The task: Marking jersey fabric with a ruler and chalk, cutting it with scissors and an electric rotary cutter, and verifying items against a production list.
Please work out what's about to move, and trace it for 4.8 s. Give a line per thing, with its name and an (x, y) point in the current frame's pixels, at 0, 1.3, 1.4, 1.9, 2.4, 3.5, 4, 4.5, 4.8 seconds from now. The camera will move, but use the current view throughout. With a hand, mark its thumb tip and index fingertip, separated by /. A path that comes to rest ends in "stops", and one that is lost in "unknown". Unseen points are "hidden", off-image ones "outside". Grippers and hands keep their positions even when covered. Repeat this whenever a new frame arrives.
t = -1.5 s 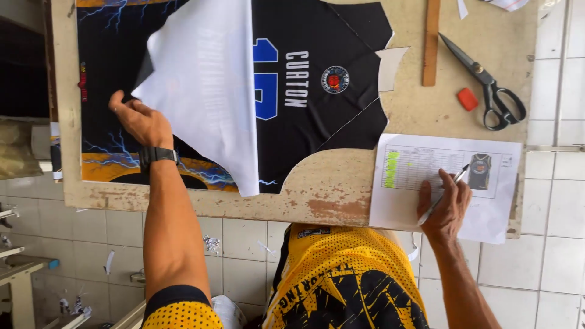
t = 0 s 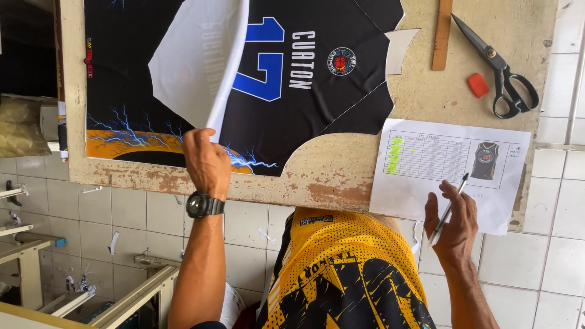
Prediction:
clear ballpoint pen: (448, 211) (438, 198) (431, 193) (423, 183) (459, 192) (452, 191) stops
jersey panel with white reverse showing: (201, 69) (218, 86) (218, 86) (218, 86) (218, 86) hidden hidden hidden hidden
black CURTON 17 jersey panel with white reverse: (306, 73) (306, 73) (306, 73) (306, 73) (311, 77) (213, 78) (207, 67) (202, 62) (194, 57)
left hand: (209, 145)/(213, 134) (383, 188)/(391, 163) (384, 188)/(392, 163) (382, 187)/(391, 164) (381, 79)/(374, 76) (164, 104)/(138, 87) (247, 154)/(244, 136) (215, 151)/(218, 131) (174, 144)/(180, 116)
right hand: (435, 196)/(443, 182) (420, 179)/(425, 172) (412, 175)/(417, 167) (405, 165)/(406, 159) (446, 176)/(460, 166) (433, 178)/(452, 169) (423, 178)/(449, 164) (419, 181)/(450, 165) (419, 183)/(451, 164)

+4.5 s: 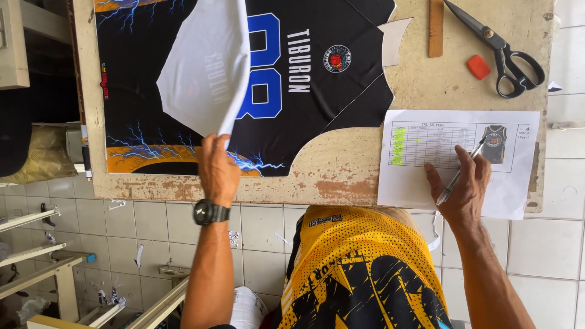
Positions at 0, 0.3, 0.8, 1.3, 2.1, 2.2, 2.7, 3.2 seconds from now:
clear ballpoint pen: (461, 172) (462, 172) (466, 183) (480, 184) (460, 174) (452, 168) (430, 155) (467, 164)
black CURTON 17 jersey panel with white reverse: (208, 73) (200, 69) (219, 84) (218, 93) stops
left hand: (226, 156)/(227, 136) (187, 151)/(191, 124) (252, 165)/(259, 148) (388, 172)/(394, 147) (388, 173)/(392, 140) (388, 173)/(393, 140) (389, 172)/(394, 140) (387, 121)/(383, 120)
right hand: (429, 168)/(458, 149) (428, 170)/(460, 147) (441, 171)/(467, 148) (460, 173)/(464, 163) (437, 160)/(441, 151) (429, 156)/(433, 148) (407, 148)/(411, 141) (465, 152)/(463, 137)

